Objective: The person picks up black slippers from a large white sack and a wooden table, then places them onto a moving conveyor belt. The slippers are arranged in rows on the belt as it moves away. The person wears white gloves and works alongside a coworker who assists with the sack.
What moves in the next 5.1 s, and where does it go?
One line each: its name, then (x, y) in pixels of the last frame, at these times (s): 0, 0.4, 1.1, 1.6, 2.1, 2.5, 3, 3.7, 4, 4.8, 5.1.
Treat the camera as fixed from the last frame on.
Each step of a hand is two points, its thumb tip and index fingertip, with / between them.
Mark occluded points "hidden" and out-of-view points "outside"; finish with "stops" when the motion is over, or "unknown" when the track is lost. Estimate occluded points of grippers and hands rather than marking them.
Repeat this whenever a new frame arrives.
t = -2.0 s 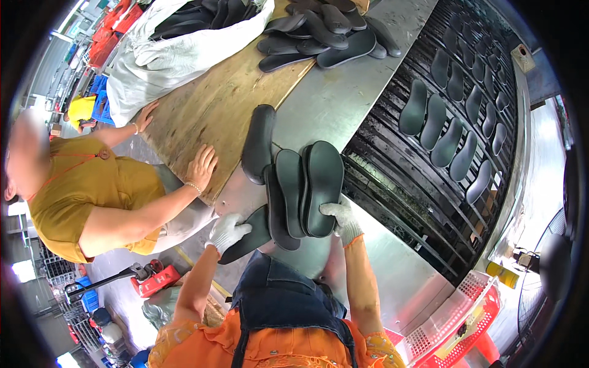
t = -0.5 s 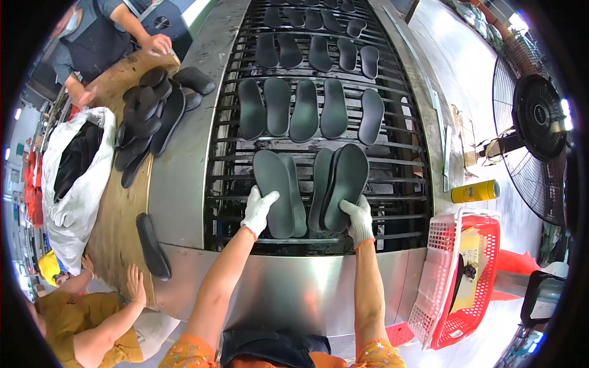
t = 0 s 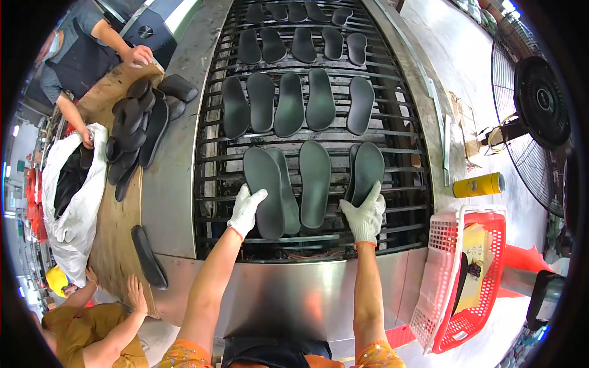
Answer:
black slipper sole: (264, 191) (241, 186) (207, 156) stops
black slipper sole: (287, 191) (159, 183) stops
black slipper sole: (353, 173) (222, 174) stops
black slipper sole: (367, 173) (392, 177) (353, 162) stops
black slipper sole: hidden hidden hidden hidden hidden hidden hidden (133, 269) (133, 269) (149, 265) (150, 268)
black slipper sole: hidden hidden hidden hidden hidden hidden hidden (215, 249) (211, 231) (189, 192) (168, 193)
black slipper sole: hidden hidden hidden (138, 133) (133, 135) (141, 158) (172, 229) (163, 247) (175, 246) (187, 248) (179, 239)
left hand: (264, 192)/(262, 183) (244, 186)/(243, 179) (172, 189)/(168, 183) (111, 148)/(108, 149) (122, 139)/(119, 135) (135, 172)/(130, 166) (173, 253)/(159, 223) (173, 264)/(164, 249) (191, 276)/(175, 254) (173, 274)/(154, 262) (168, 276)/(165, 265)
right hand: (349, 202)/(380, 184) (379, 203)/(401, 191) (241, 191)/(250, 171) (180, 149)/(197, 139) (143, 142)/(153, 125) (154, 173)/(161, 154) (202, 260)/(209, 235) (223, 277)/(224, 253) (208, 261)/(223, 238) (196, 256)/(203, 236) (189, 243)/(197, 229)

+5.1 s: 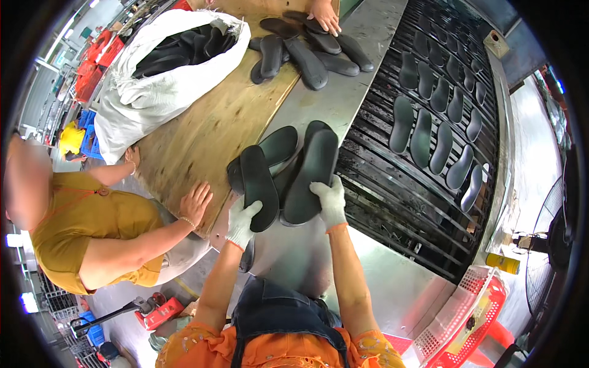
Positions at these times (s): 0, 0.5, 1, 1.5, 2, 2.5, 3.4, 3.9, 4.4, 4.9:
black slipper sole: (259, 187) (273, 178) (274, 176) (315, 162) (350, 178) (400, 197) (383, 153) (387, 137) stops
black slipper sole: hidden hidden hidden (319, 190) (375, 166) (418, 160) (410, 159) stops
black slipper sole: hidden hidden hidden hidden (360, 219) (419, 228) (426, 180) stops
black slipper sole: (315, 131) (324, 129) (327, 136) (356, 143) (397, 155) (435, 187) (448, 186) stops
black slipper sole: (310, 177) (313, 172) (327, 179) (349, 180) (402, 191) (440, 184) (468, 204) (460, 196) stops
black slipper sole: (248, 256) (248, 256) (248, 256) (248, 256) (248, 256) (248, 256) (248, 256) (248, 256) (249, 216) (248, 218)
black slipper sole: hidden hidden hidden (280, 159) (280, 159) (280, 159) (280, 159) (280, 159) (280, 159) (254, 171)
black slipper sole: hidden hidden hidden hidden (267, 186) (267, 186) (267, 186) (267, 186) (258, 184) (264, 149)
left hand: (259, 203)/(258, 191) (265, 194)/(268, 186) (265, 191)/(267, 185) (297, 170)/(296, 166) (324, 185)/(326, 184) (372, 201)/(371, 199) (359, 155)/(356, 152) (359, 177)/(356, 162) (259, 233)/(235, 209) (262, 232)/(235, 206)
right hand: (312, 185)/(320, 177) (315, 181)/(321, 171) (329, 190)/(332, 178) (344, 191)/(351, 185) (389, 203)/(393, 197) (431, 195)/(435, 191) (446, 219)/(463, 214) (402, 205)/(416, 192) (286, 211)/(281, 184) (288, 167)/(287, 153)

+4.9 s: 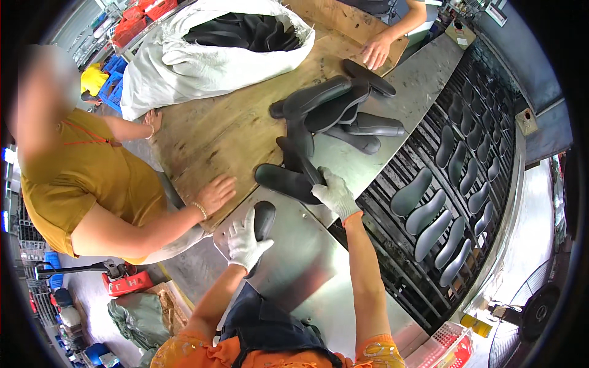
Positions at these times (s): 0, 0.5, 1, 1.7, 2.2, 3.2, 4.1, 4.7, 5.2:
black slipper sole: (316, 96) (316, 96) (316, 96) (324, 93) (310, 88) (379, 213) (401, 234) (406, 228) (411, 226)
black slipper sole: (261, 225) (254, 229) (266, 239) (321, 166) (309, 119) (370, 228) (428, 242) stops
black slipper sole: (283, 182) (279, 194) (275, 234) (336, 155) (320, 112) (367, 240) (417, 267) (437, 253) (437, 253)
black slipper sole: hidden hidden hidden hidden hidden hidden (427, 267) (447, 260) (455, 254)
black slipper sole: (300, 164) (299, 176) (292, 221) (368, 155) (345, 111) (391, 247) (439, 271) (458, 273) (464, 272)
left hand: (268, 242)/(249, 209) (262, 229)/(243, 200) (271, 224)/(277, 214) (299, 121)/(295, 95) (289, 110)/(285, 102) (340, 239)/(345, 232) (369, 237)/(369, 232) (373, 234)/(374, 225) (376, 233)/(378, 223)
right hand: (317, 188)/(318, 173) (304, 205)/(313, 187) (292, 251)/(291, 227) (341, 178)/(347, 163) (327, 131)/(339, 121) (366, 266)/(378, 241) (422, 283)/(427, 280) (424, 269)/(441, 274) (437, 283)/(449, 283)

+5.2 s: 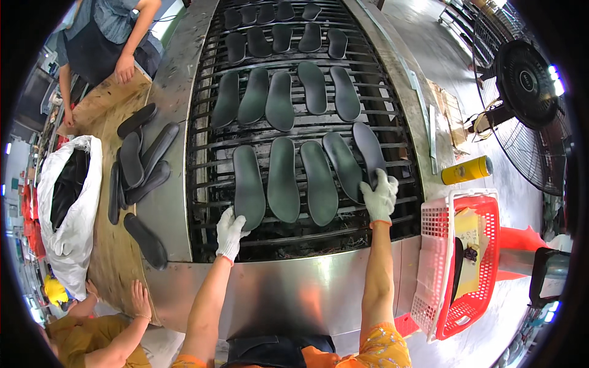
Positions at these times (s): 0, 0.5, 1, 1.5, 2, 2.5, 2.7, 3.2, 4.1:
black slipper sole: (248, 187) (228, 163) stops
black slipper sole: (370, 152) (355, 137) stops
black slipper sole: (132, 159) (132, 159) (132, 159) (134, 160) (163, 217) (170, 250) (163, 229) (193, 225) (230, 212)
black slipper sole: (136, 121) (136, 121) (136, 121) (131, 122) (145, 165) (154, 209) (153, 238) (176, 227) (345, 212)
black slipper sole: (160, 147) (160, 147) (160, 147) (160, 147) (159, 198) (132, 265) (112, 289) (112, 289) (194, 242)
black slipper sole: (114, 193) (114, 193) (114, 193) (121, 179) (142, 223) (148, 246) (150, 247) (143, 246) (147, 251)
black slipper sole: hidden (120, 169) (120, 169) (122, 167) (149, 233) (158, 246) (161, 248) (156, 240) (156, 238)
left hand: (243, 218)/(241, 206) (232, 232)/(227, 222) (143, 217)/(137, 210) (130, 196)/(116, 177) (154, 244)/(137, 216) (160, 267)/(140, 242) (163, 269)/(143, 242) (159, 266)/(137, 242) (227, 243)/(217, 220)
right hand: (364, 186)/(380, 171) (347, 202)/(355, 188) (184, 183)/(179, 162) (153, 122)/(147, 103) (169, 186)/(162, 165) (175, 239)/(181, 210) (175, 271)/(183, 235) (209, 264)/(209, 229) (331, 244)/(354, 226)

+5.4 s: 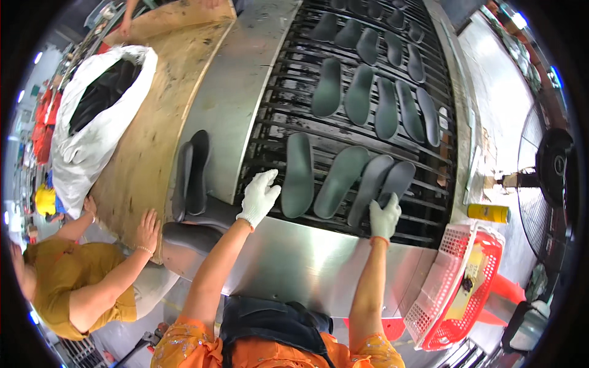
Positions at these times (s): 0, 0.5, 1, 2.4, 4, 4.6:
black slipper sole: (341, 181) (341, 181) (341, 181) (349, 140) (351, 119) (351, 119)
black slipper sole: (396, 185) (429, 171) stops
black slipper sole: (216, 213) (216, 213) (234, 222) (377, 145) stops
black slipper sole: (182, 180) (181, 162) (185, 176) (192, 179) (187, 254) (239, 252)
black slipper sole: (197, 171) (198, 157) (193, 153) (203, 166) (208, 238) (254, 251)
black slipper sole: (191, 236) (191, 236) (191, 236) (191, 236) hidden (267, 246)
left hand: (274, 188)/(272, 171) (208, 185)/(179, 163) (196, 189)/(176, 168) (202, 199)/(180, 177) (192, 258)/(190, 249) (238, 252)/(248, 245)
right hand: (376, 205)/(394, 194) (312, 217)/(321, 199) (265, 232)/(260, 213) (324, 178)/(339, 154) (218, 248)/(224, 236) (269, 256)/(263, 239)

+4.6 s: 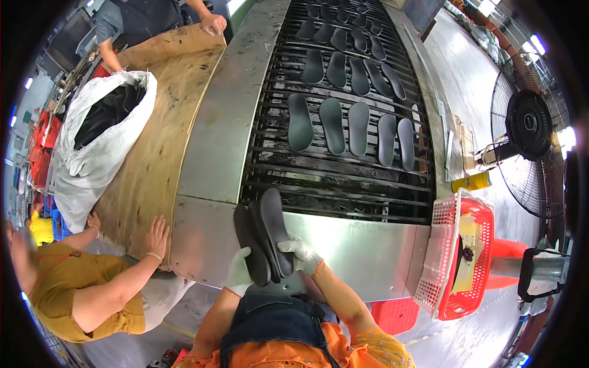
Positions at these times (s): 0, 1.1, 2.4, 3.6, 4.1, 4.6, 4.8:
large white sack: (101, 138) (101, 138) (101, 138) (102, 134) (104, 146) (116, 163) (124, 171)
black slipper sole: (250, 244) (313, 168) stops
black slipper sole: (264, 241) (348, 170) stops
black slipper sole: (276, 230) (376, 189) (374, 159) stops
left hand: (248, 249)/(257, 242) (289, 201)/(284, 189) (271, 225)/(270, 217) (131, 158)/(131, 158) (136, 183)/(133, 186) (156, 224)/(150, 224) (178, 248)/(170, 247)
right hand: (278, 246)/(270, 234) (368, 202)/(374, 198) (347, 233)/(354, 224) (337, 235)/(346, 233) (337, 226)/(345, 222) (332, 224)/(337, 221) (290, 222)/(293, 212)

